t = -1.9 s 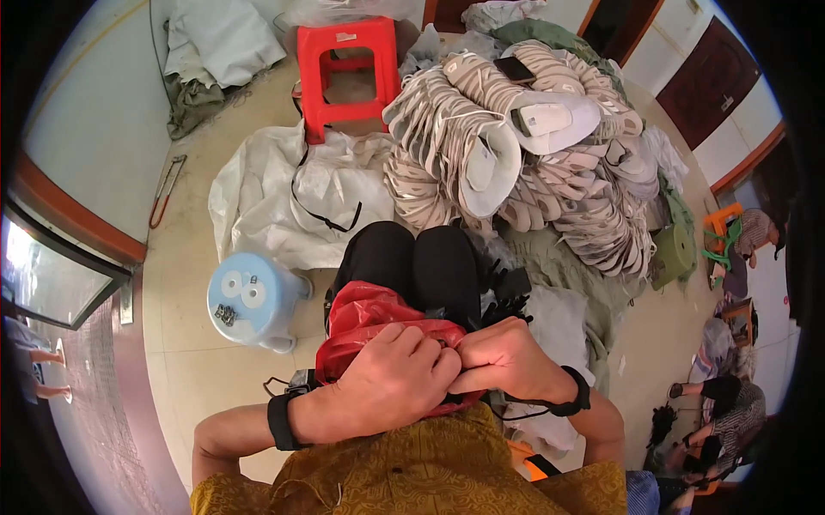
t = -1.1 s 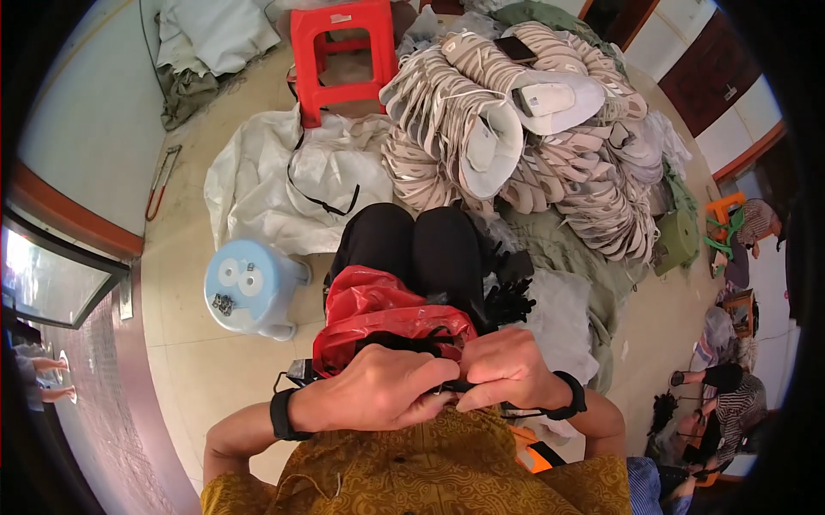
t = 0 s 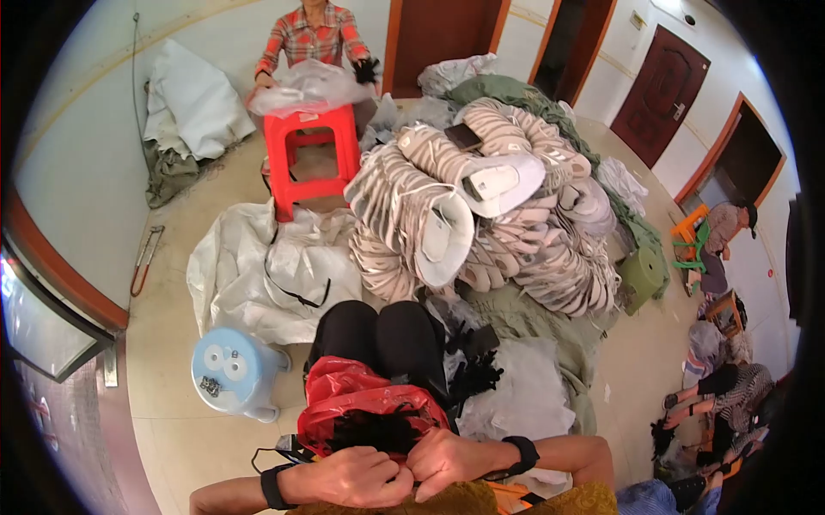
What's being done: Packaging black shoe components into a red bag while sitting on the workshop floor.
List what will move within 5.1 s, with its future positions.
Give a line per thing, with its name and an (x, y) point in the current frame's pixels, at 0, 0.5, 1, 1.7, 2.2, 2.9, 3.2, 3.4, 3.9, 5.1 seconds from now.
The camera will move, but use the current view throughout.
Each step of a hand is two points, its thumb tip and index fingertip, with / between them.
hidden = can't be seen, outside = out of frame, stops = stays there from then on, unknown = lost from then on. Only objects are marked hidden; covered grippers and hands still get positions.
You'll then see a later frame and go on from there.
left hand: (403, 484)/(393, 479) (399, 472)/(393, 467) (396, 462)/(402, 451) (387, 482)/(392, 473) (379, 458)/(386, 446) (409, 468)/(402, 461) (413, 479)/(406, 466) (412, 482)/(408, 470) (394, 420)/(398, 405) (396, 420)/(397, 403)
right hand: (419, 497)/(430, 479) (413, 476)/(422, 459) (403, 466)/(426, 446) (390, 487)/(400, 478) (387, 470)/(394, 466) (421, 467)/(425, 461) (422, 488)/(427, 476) (415, 479)/(433, 464) (413, 427)/(420, 414) (415, 433)/(424, 414)

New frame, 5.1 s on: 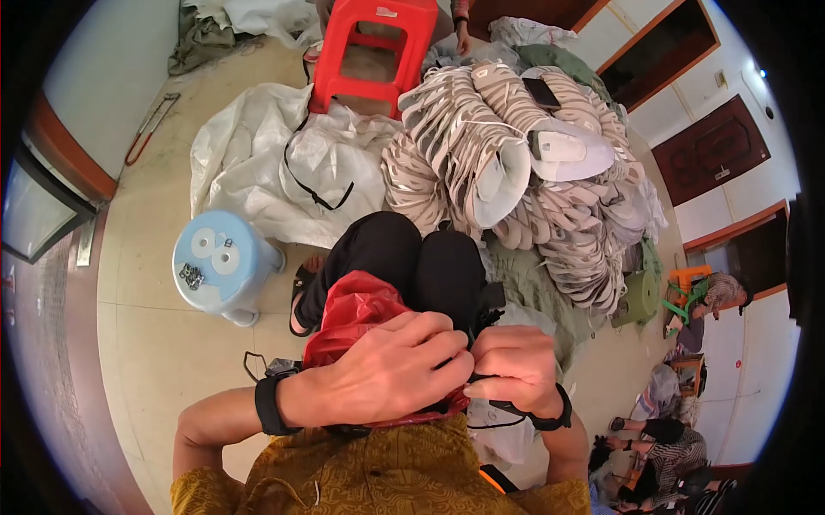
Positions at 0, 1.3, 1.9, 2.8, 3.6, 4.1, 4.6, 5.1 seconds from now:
black webbing strap: (473, 377) (466, 385) (467, 407) (466, 388) stops
small metal buckle: hidden (448, 384) (449, 410) hidden hidden hidden hidden hidden
left hand: (447, 371)/(463, 353) (450, 399)/(464, 376) (452, 414)/(468, 397) (444, 387)/(470, 367) (449, 384)/(466, 362) (451, 387)/(468, 366) (449, 389)/(464, 367) (448, 389)/(461, 371)
right hand: (468, 392)/(483, 371) (472, 403)/(490, 385) (468, 428)/(492, 402) (466, 411)/(483, 391) (466, 409)/(483, 386) (464, 410)/(486, 391) stops

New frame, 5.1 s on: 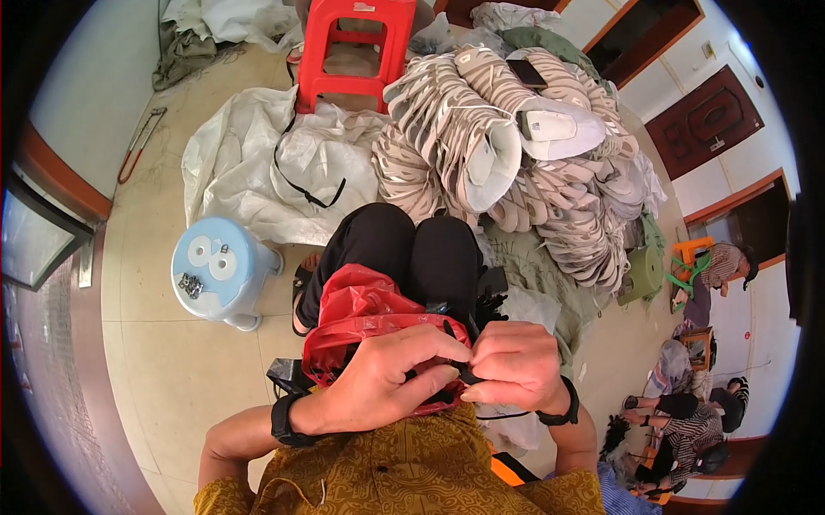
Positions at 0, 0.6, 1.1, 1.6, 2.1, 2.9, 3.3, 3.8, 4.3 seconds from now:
black webbing strap: (465, 373) (469, 373) (470, 371) (470, 370) (469, 377) (454, 363) (453, 353) (456, 365) (459, 358)
left hand: (448, 378)/(460, 358) (452, 376)/(463, 352) (452, 370)/(464, 345) (453, 369)/(459, 347) (445, 369)/(450, 348) (453, 362)/(458, 342) (448, 351)/(454, 334) (455, 355)/(460, 344) (453, 358)/(459, 337)

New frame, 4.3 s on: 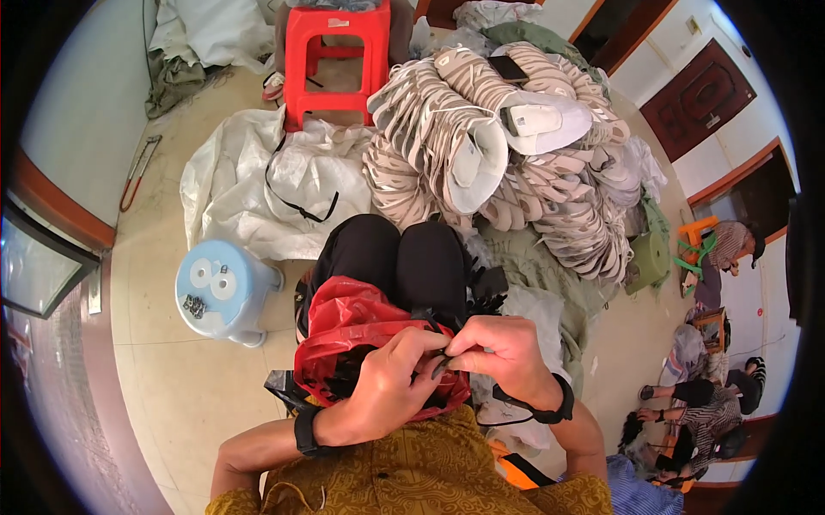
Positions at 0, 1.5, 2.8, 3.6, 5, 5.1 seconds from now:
black webbing strap: (441, 363) (440, 340) (442, 384) (442, 383) (450, 381) (450, 381)
small metal buckle: hidden (432, 340) (440, 382) (440, 383) (448, 381) (448, 381)
left hand: (437, 364)/(439, 343) (433, 347)/(439, 331) (433, 379)/(434, 374) (434, 385)/(436, 377) stops
right hand: (451, 363)/(454, 352) (453, 342)/(456, 331) (451, 380)/(446, 376) (454, 375)/(449, 367) (461, 374)/(456, 365) (460, 374)/(455, 366)

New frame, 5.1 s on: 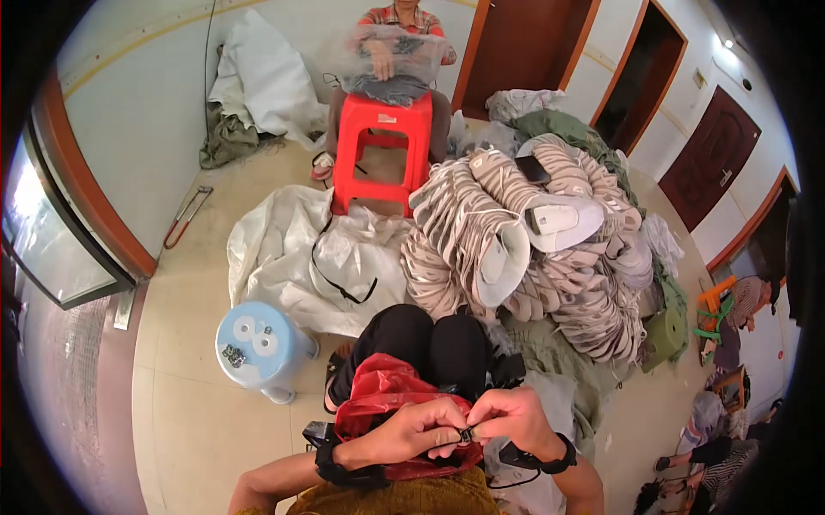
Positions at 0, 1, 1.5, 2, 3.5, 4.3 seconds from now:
black webbing strap: (467, 435) (446, 456) (438, 468) (443, 471) (513, 428) (502, 445)
small metal buckle: (465, 435) (456, 450) hidden hidden hidden (505, 438)
left hand: (456, 437)/(461, 432) (451, 447)/(458, 442) (453, 455)/(460, 450) (458, 454)/(467, 451) (490, 430)/(493, 414) (489, 445)/(487, 443)
right hand: (475, 430)/(472, 424) (463, 451)/(452, 440) (460, 467)/(457, 454) (464, 462)/(461, 457) (529, 416)/(531, 414) (508, 436)/(523, 427)

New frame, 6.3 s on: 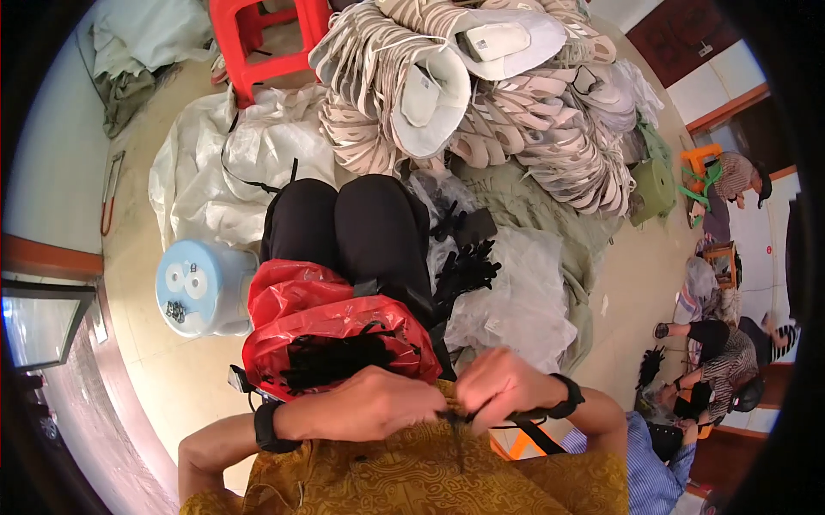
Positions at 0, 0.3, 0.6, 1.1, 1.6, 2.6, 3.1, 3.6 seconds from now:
black webbing strap: (456, 422) (504, 295) hidden hidden hidden hidden hidden hidden
small metal buckle: (456, 416) (520, 293) hidden hidden hidden hidden hidden hidden
black webbing strap: hidden hidden hidden hidden hidden (341, 350) (340, 372) (323, 330)
handful of small metal buckles: (175, 312) (175, 312) (175, 312) (175, 312) (178, 308) (162, 296) (315, 393) hidden
left hand: (425, 417)/(435, 409) (487, 427)/(468, 420) outside (178, 323)/(174, 316) (177, 309)/(177, 303) (161, 297)/(167, 296) (312, 364)/(336, 373) (314, 336)/(326, 339)
right hand: (472, 431)/(492, 403) (529, 290)/(533, 294) (514, 260)/(517, 262) (486, 282)/(483, 278) (362, 389)/(345, 371) (343, 354)/(343, 352) (371, 375)/(366, 375) (349, 381)/(344, 348)

